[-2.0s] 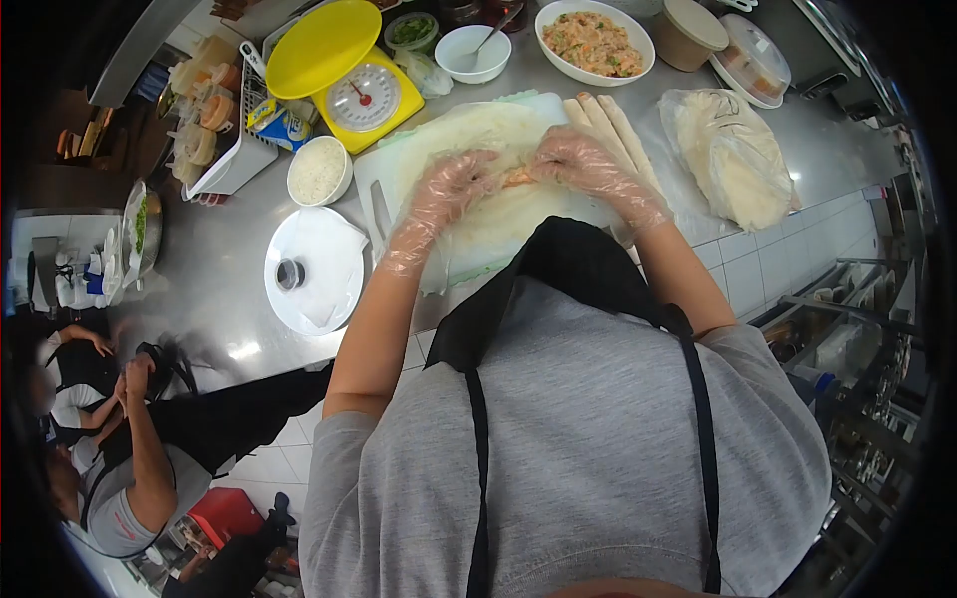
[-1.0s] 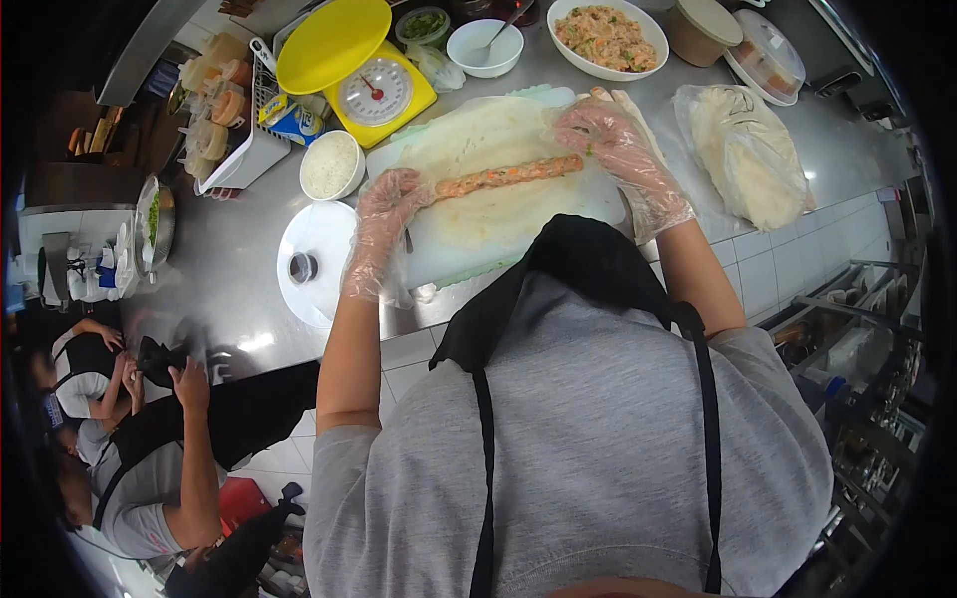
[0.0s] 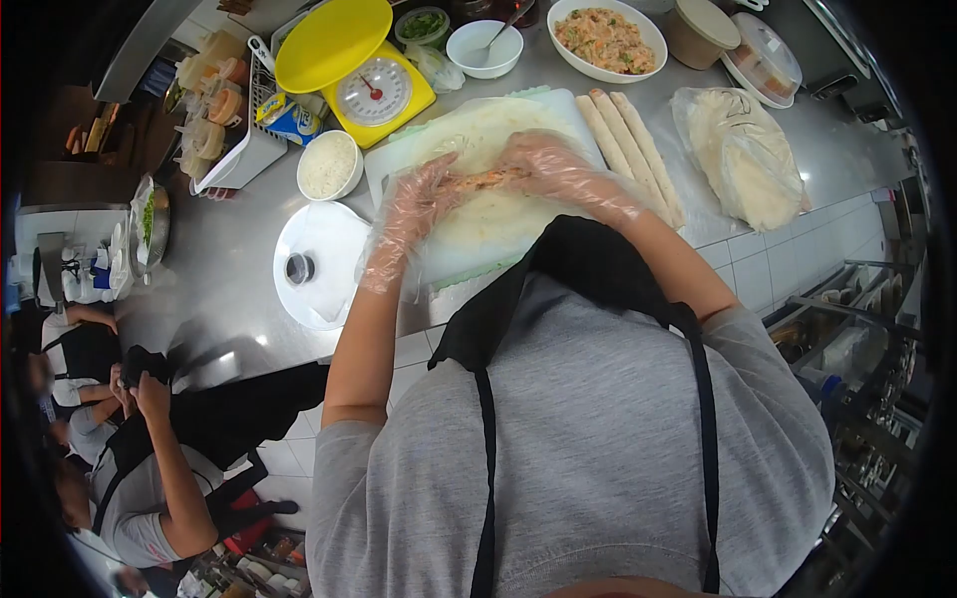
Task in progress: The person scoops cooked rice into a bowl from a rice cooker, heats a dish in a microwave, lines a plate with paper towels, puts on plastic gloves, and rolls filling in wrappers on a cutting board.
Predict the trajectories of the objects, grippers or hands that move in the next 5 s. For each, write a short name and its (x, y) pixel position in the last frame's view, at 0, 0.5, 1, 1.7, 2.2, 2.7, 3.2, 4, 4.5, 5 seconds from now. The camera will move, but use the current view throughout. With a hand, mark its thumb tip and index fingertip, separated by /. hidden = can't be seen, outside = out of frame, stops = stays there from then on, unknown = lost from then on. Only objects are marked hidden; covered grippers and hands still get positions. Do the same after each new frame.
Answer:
left hand: (464, 201)/(455, 155) (457, 201)/(444, 160) (452, 225)/(443, 175) (456, 187)/(446, 152) (463, 184)/(450, 136) (446, 194)/(437, 171) (446, 226)/(438, 217) (418, 159)/(401, 144) (476, 203)/(466, 165) (521, 191)/(522, 138)
right hand: (509, 185)/(507, 166) (560, 178)/(552, 159) (567, 181)/(556, 143) (549, 202)/(521, 154) (520, 161)/(525, 146) (534, 169)/(532, 141) (548, 196)/(543, 175) (540, 119)/(543, 82) (501, 200)/(484, 178) (579, 190)/(563, 165)

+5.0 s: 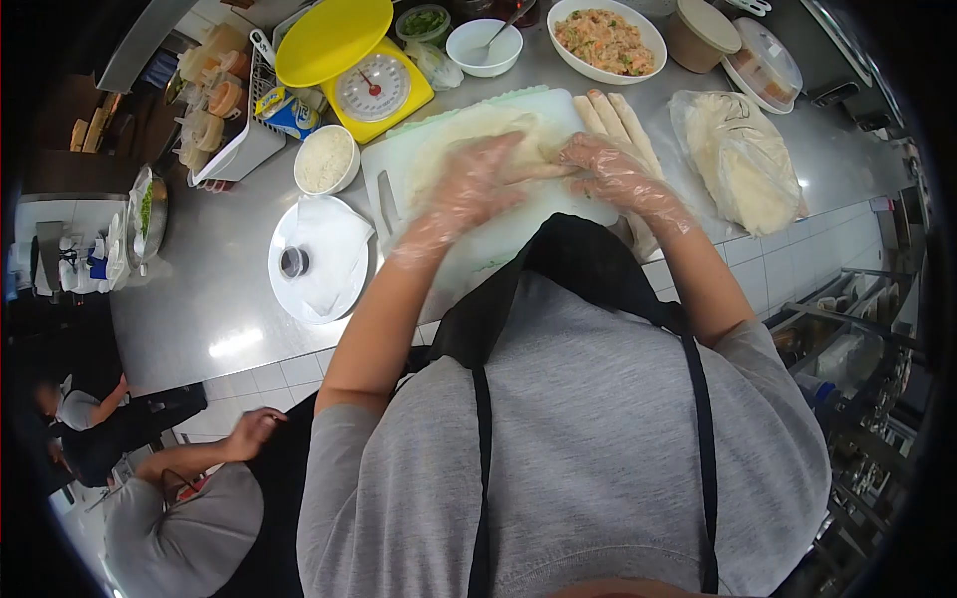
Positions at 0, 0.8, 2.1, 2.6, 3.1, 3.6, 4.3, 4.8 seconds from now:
left hand: (516, 189)/(518, 136) (481, 196)/(481, 147) (504, 191)/(509, 136) (441, 218)/(423, 155) (453, 211)/(441, 157) (453, 218)/(439, 158) (516, 202)/(523, 140) (449, 219)/(445, 163)
right hand: (574, 189)/(559, 164) (582, 180)/(567, 146) (562, 196)/(531, 144) (507, 198)/(489, 173) (532, 188)/(521, 168) (526, 192)/(527, 172) (560, 191)/(551, 164) (516, 205)/(507, 180)

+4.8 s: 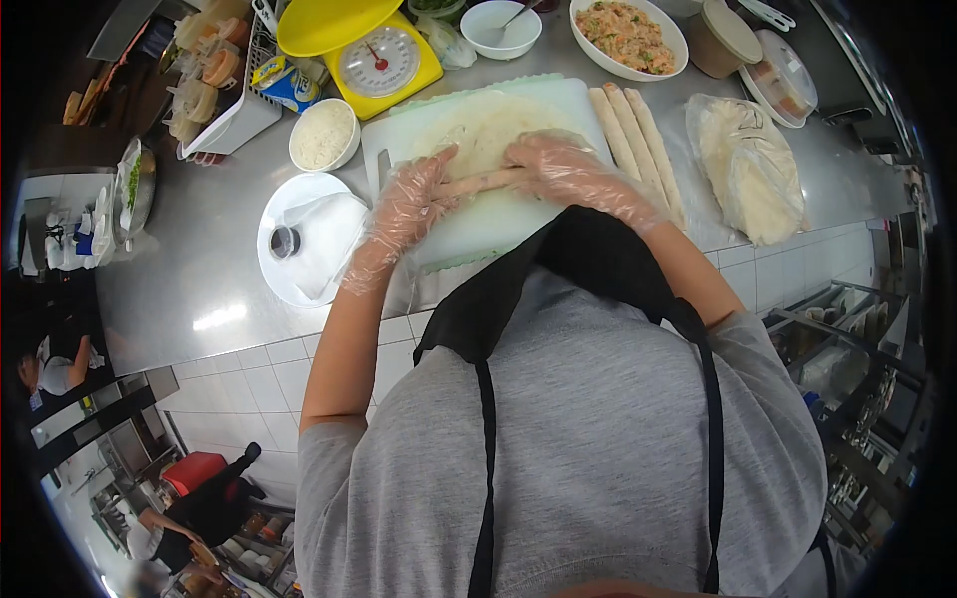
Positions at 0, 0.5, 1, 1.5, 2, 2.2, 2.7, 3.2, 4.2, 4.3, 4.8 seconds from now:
left hand: (452, 205)/(453, 146) (495, 203)/(497, 143) (441, 223)/(423, 159) (434, 222)/(393, 169) (437, 219)/(389, 170) (443, 219)/(397, 167) (467, 215)/(422, 159) stops
right hand: (525, 195)/(517, 169) (553, 195)/(545, 169) (494, 51)/(501, 40) (441, 156)/(434, 152) (429, 194)/(419, 160) (469, 67)/(480, 49) (501, 124)/(503, 105) (469, 157)/(469, 117) (566, 78)/(561, 69) (574, 126)/(574, 112) (534, 161)/(535, 131)

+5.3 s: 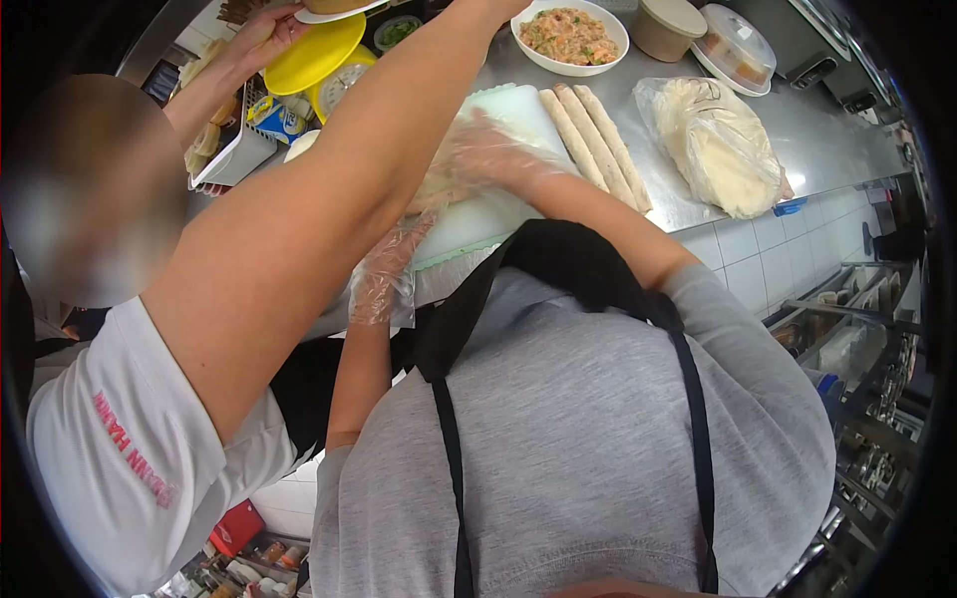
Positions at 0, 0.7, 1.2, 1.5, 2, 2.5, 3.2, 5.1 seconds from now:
left hand: (433, 219)/(396, 180) (405, 276)/(378, 242) (458, 336)/(439, 319) (449, 398)/(435, 394) (495, 463)/(489, 459) (500, 475)/(495, 471) (507, 490)/(505, 486) outside
right hand: (441, 172)/(450, 145) (618, 142)/(624, 121) (564, 183)/(545, 163) (597, 183)/(585, 161) (639, 354)/(622, 314) (710, 447)/(704, 414) (713, 463)/(711, 426) (827, 111)/(816, 80)

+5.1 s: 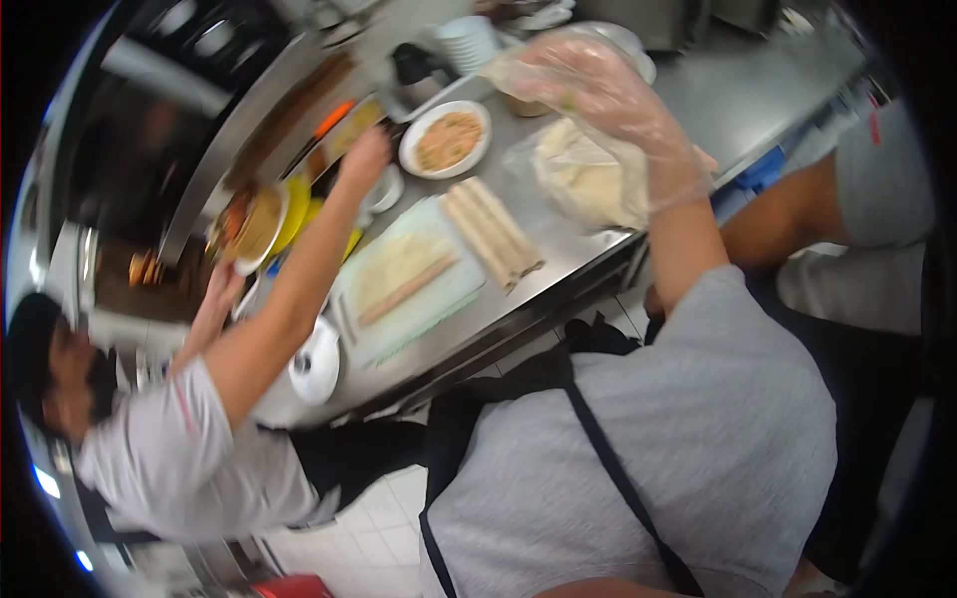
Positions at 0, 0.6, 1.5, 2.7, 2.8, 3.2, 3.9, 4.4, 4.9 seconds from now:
left hand: (370, 152)/(373, 147) (337, 131)/(336, 133) (213, 271)/(209, 258) (561, 468)/(556, 464) (550, 477)/(544, 471) (537, 501)/(532, 495) (379, 392)/(359, 383) (388, 312)/(377, 283) (363, 307)/(356, 292)
right hand: (530, 97)/(528, 70) (674, 80)/(669, 60) (752, 99)/(756, 89) (625, 65)/(615, 50) (613, 87)/(602, 71) (578, 170)/(568, 145) (406, 283)/(396, 263) (410, 295)/(404, 280) (430, 261)/(428, 251)

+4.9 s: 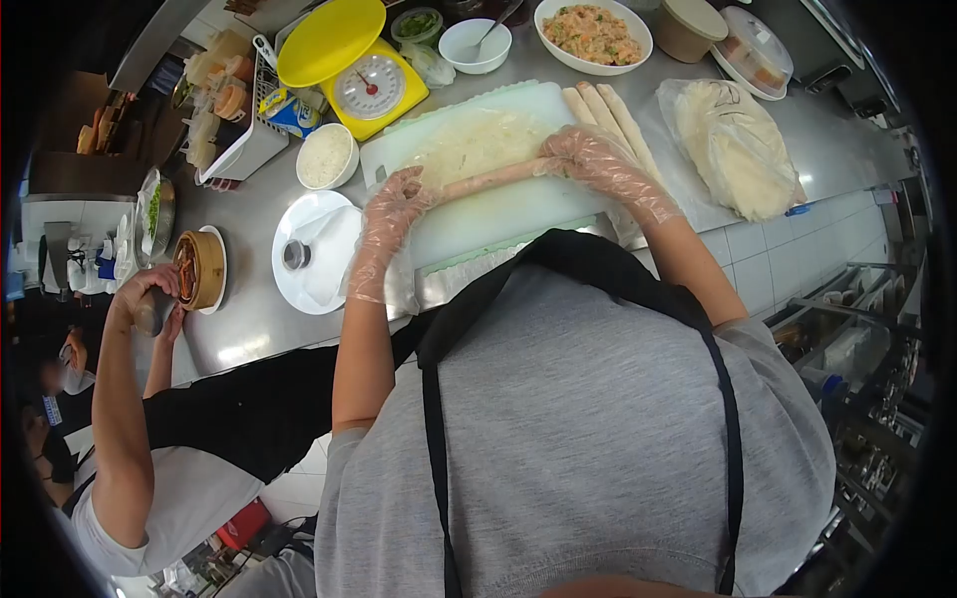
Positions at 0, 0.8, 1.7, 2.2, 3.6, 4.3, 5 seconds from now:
spring roll wrapper with orange filling: (486, 164) (479, 164) (473, 156) (473, 148) (474, 132) stops
left hand: (432, 193)/(417, 169) (478, 207)/(474, 162) (435, 188)/(433, 168) (442, 172)/(444, 155) (455, 139)/(446, 135) (455, 152)/(455, 131) (449, 127)/(441, 116)
right hand: (557, 162)/(554, 149) (525, 187)/(497, 154) (522, 159)/(511, 144) (511, 154)/(497, 137) (499, 127)/(493, 112) (500, 126)/(493, 115) (509, 126)/(493, 114)

